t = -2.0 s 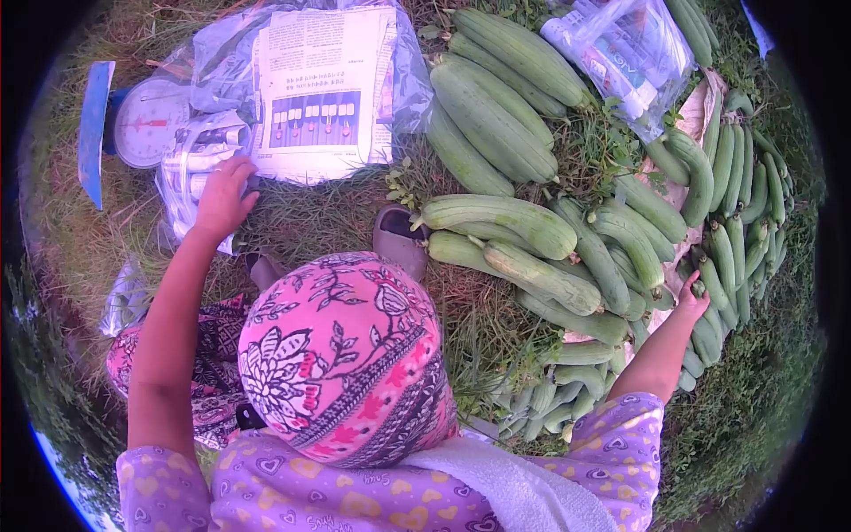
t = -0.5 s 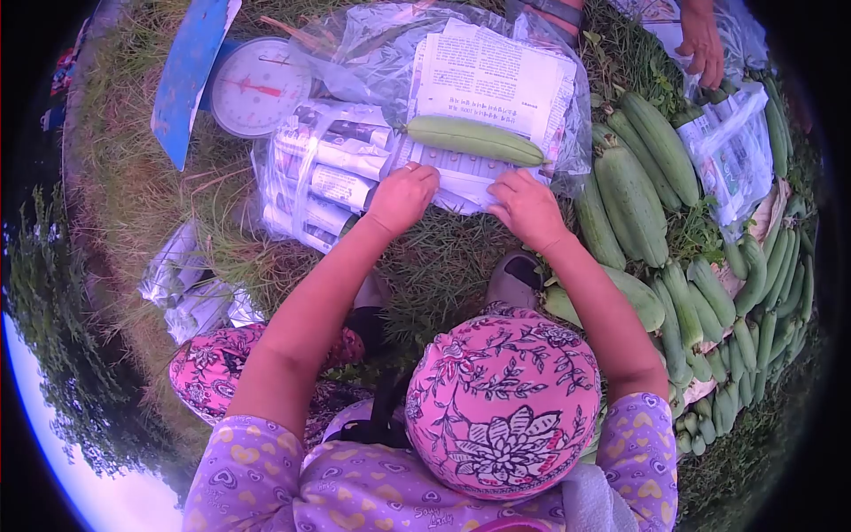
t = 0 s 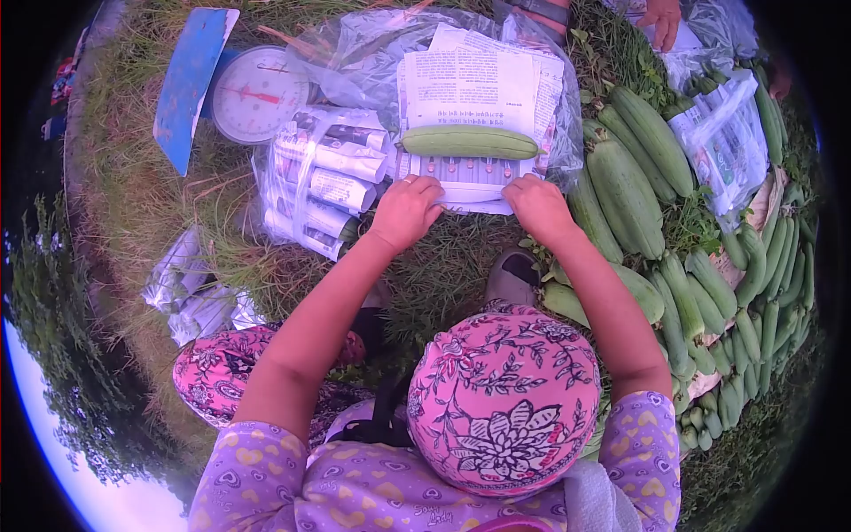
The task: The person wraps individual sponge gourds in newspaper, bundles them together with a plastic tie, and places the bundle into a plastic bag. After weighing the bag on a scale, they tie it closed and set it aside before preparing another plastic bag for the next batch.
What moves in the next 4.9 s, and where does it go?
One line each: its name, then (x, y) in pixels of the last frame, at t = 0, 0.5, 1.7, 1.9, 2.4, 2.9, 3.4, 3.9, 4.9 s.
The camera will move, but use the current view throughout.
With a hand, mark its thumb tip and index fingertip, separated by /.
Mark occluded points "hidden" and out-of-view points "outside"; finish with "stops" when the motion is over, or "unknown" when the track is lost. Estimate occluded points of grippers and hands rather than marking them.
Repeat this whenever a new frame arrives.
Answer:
long pale green sponge gourd: (469, 142) (469, 142) (469, 119) (460, 115) (416, 156) (300, 211) (376, 242) (370, 241) (299, 223)
newspaper sheet with dark picture panel: (469, 122) (472, 120) (469, 103) (455, 106) (420, 156) (304, 207) (374, 246) (366, 245) (293, 227)
left hand: (438, 209)/(439, 195) (437, 193)/(438, 181) (433, 134)/(424, 133) (435, 127)/(444, 131) (362, 146)/(379, 129) (268, 217)/(272, 198) (303, 232)/(286, 224) (304, 230)/(297, 227) (295, 245)/(292, 246)
right hand: (520, 202)/(515, 197) (507, 200)/(516, 193) (464, 124)/(455, 113) (458, 130)/(455, 100) (401, 153)/(407, 128) (285, 265)/(288, 201) (354, 263)/(368, 233) (352, 259)/(359, 230) (309, 249)/(302, 217)

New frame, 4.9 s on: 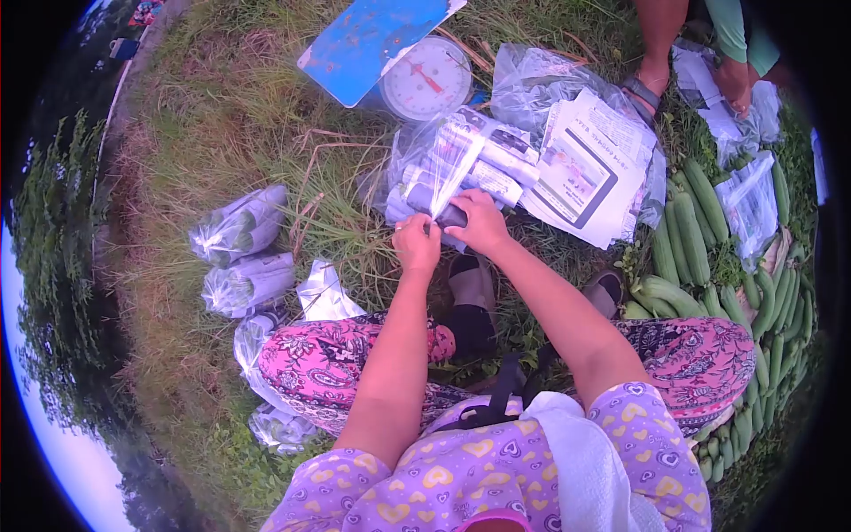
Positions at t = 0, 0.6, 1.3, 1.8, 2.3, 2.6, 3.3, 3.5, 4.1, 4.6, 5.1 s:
short green sponge gourd: hidden (673, 422) (673, 422) (673, 422) (673, 422) (673, 422) (675, 422) (678, 427) (745, 357) (596, 175) (598, 190)
curved green sponge gourd: hidden hidden (677, 447) (677, 447) (684, 450) (691, 456) (693, 464) (693, 464) hidden hidden hidden
left hand: (433, 224)/(428, 224) (428, 230)/(424, 227) (559, 233)/(547, 216) (549, 232)/(542, 214) (578, 255)/(571, 234) (576, 259)/(568, 241) (558, 262)/(560, 242) (562, 258)/(561, 240) (574, 255)/(571, 238) (570, 236)/(575, 221) (602, 232)/(603, 225)
right hand: (451, 230)/(453, 198) (453, 235)/(451, 208) (806, 338)/(812, 315) (688, 463)/(688, 460) (678, 462)/(686, 457) (682, 463)/(678, 467) (673, 416)/(662, 429) (678, 427)/(669, 424) (744, 371)/(738, 344) (601, 204)/(602, 184) (616, 213)/(614, 187)

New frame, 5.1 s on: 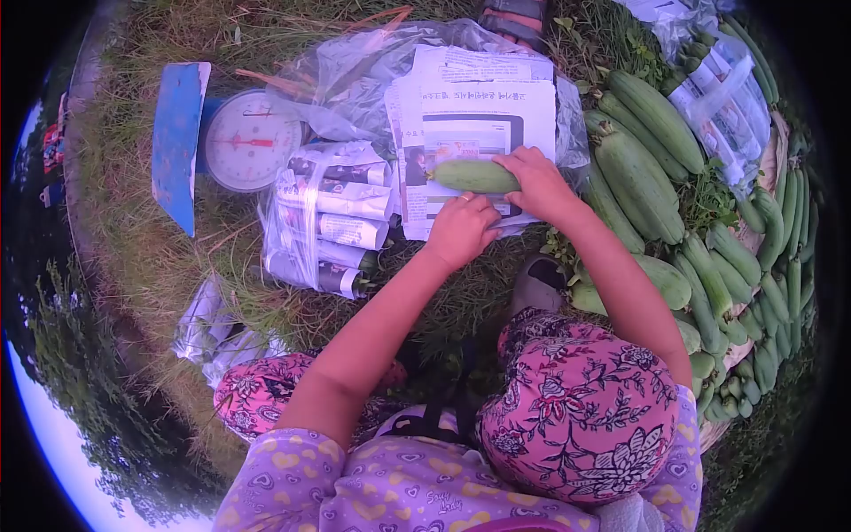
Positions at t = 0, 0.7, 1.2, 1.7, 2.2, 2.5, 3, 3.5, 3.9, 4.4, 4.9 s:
short green sponge gourd: (476, 176) hidden hidden hidden (449, 166) (431, 215) (332, 262) (368, 268) (331, 256) hidden hidden
newspaper sheet with framed tablet picture: (476, 154) (481, 149) (486, 144) (483, 144) (447, 164) (434, 213) (335, 260) (368, 268) (332, 255) (324, 254) hidden
left hand: (496, 229)/(494, 221) (479, 172)/(478, 162) (478, 176)/(475, 168) (477, 170)/(473, 166) (453, 166)/(455, 168) (406, 174)/(407, 170) (287, 236)/(294, 224) (312, 258)/(294, 244) (313, 257)/(307, 252) (313, 262)/(309, 255) (431, 278)/(424, 249)
right hand: (513, 194)/(499, 160) (525, 172)/(528, 167) (509, 182)/(511, 174) (490, 176)/(508, 170) (475, 185)/(474, 154) (450, 179)/(451, 134) (299, 240)/(319, 217) (392, 296)/(383, 255) (343, 275)/(332, 247) (381, 267)/(364, 244) unknown

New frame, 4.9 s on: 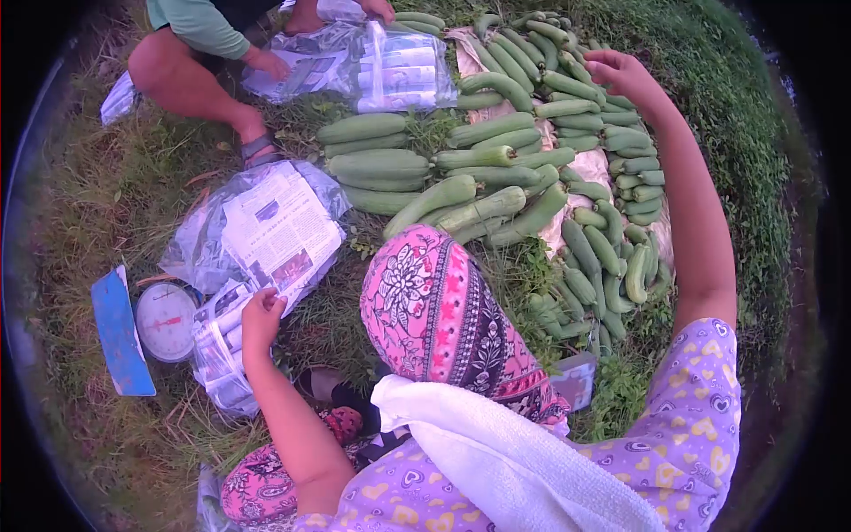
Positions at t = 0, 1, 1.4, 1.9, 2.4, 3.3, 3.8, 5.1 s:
green sponge gourd: hidden (577, 142) (572, 121) (463, 74) (278, 252) (280, 247) (283, 243) (280, 256)
newspaper sheet with reddish photo: (282, 233) (282, 233) (282, 233) (282, 233) (282, 233) (280, 232) (281, 227) (289, 262)
left hand: (282, 300)/(273, 292) (300, 318)/(290, 311) (307, 291)/(294, 272) (303, 298)/(295, 272) (299, 292)/(291, 273) (283, 282)/(283, 279) (271, 265)/(269, 259) (265, 246)/(262, 245)
right hand: (591, 62)/(587, 56) (557, 139)/(559, 139) (580, 125)/(586, 120) (485, 39)/(472, 41) (280, 262)/(264, 253) (309, 253)/(315, 252) (303, 239)/(292, 231) (279, 241)/(275, 231)

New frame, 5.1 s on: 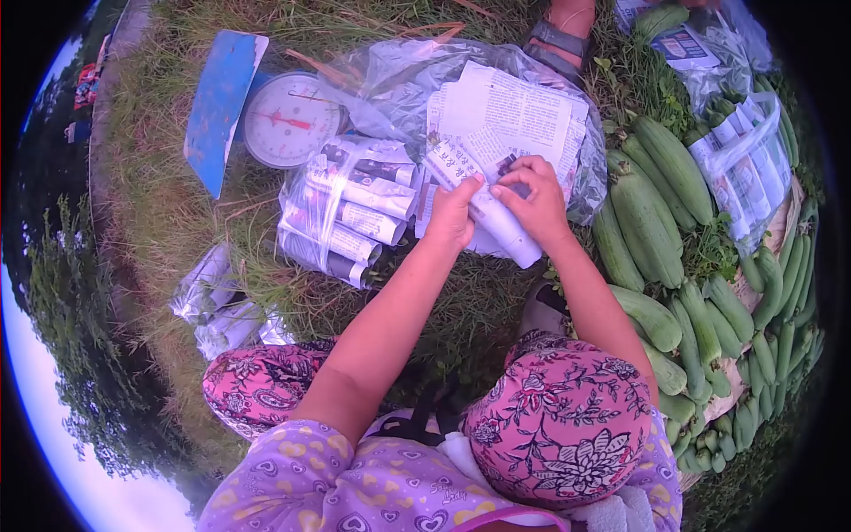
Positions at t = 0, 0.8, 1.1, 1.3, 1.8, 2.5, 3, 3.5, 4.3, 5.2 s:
green sponge gourd: (484, 205) (427, 224) (386, 246) (346, 261) (335, 270) (363, 305) (353, 299) (362, 295) (356, 290) (334, 289)
newspaper sheet with reddish photo: (484, 205) (433, 221) (405, 232) (365, 245) (345, 259) (367, 306) (353, 299) (361, 297) (355, 293) (334, 293)
clear plastic bag of wrapped gourds: (347, 206) (347, 206) (347, 206) (347, 206) (347, 206) (346, 207) (337, 217) (346, 211) (337, 218) (334, 220)
left hand: (479, 177)/(475, 164) (410, 176)/(415, 176) (340, 189)/(360, 180) (301, 211)/(313, 203) (329, 273)/(315, 270) (333, 269)/(332, 269) (332, 288)/(331, 285) (337, 292)/(332, 285) (324, 271)/(316, 271) (322, 272)/(318, 270)
right hand: (500, 191)/(506, 173) (429, 256)/(433, 215) (375, 270)/(389, 257) (341, 297)/(361, 259) (330, 287)/(341, 271) (378, 329)/(374, 293) (379, 323)/(366, 293) (365, 307)/(367, 281) (377, 315)/(384, 286) (349, 314)/(363, 283)

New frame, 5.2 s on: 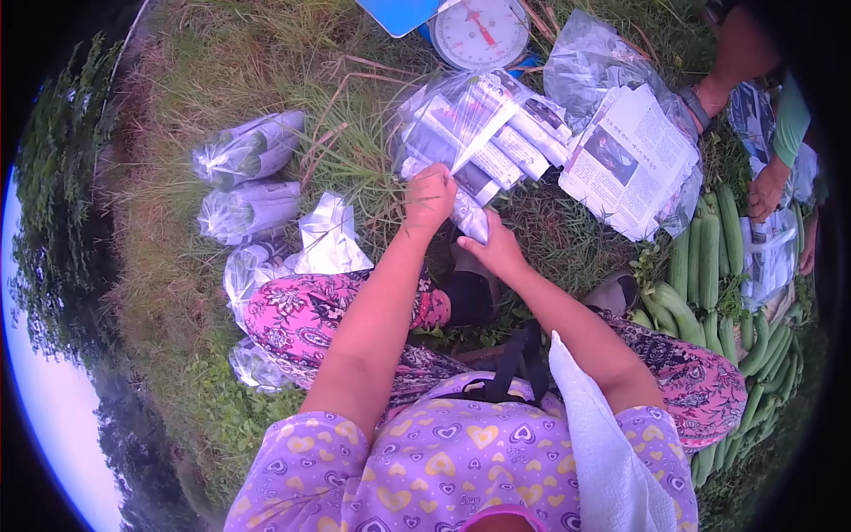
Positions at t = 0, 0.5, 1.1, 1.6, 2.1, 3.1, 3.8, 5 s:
slender green sponge gourd: hidden hidden hidden hidden hidden (739, 413) (646, 186) (639, 191)
clear plastic bag of wrapped gourds: (476, 137) (479, 135) (481, 139) (482, 132) (497, 139) stops
left hand: (450, 179)/(445, 177) (455, 182)/(448, 181) (453, 185)/(446, 182) (447, 179)/(436, 170) (512, 178)/(502, 164) (592, 206)/(595, 193) (586, 199)/(601, 189) (603, 193)/(602, 185)
right hand: (465, 236)/(487, 211) (476, 198)/(469, 215) (471, 203)/(455, 219) (726, 177)/(719, 186) (733, 471)/(730, 465) (737, 406)/(745, 400) (635, 179)/(640, 145) (639, 227)/(637, 226)

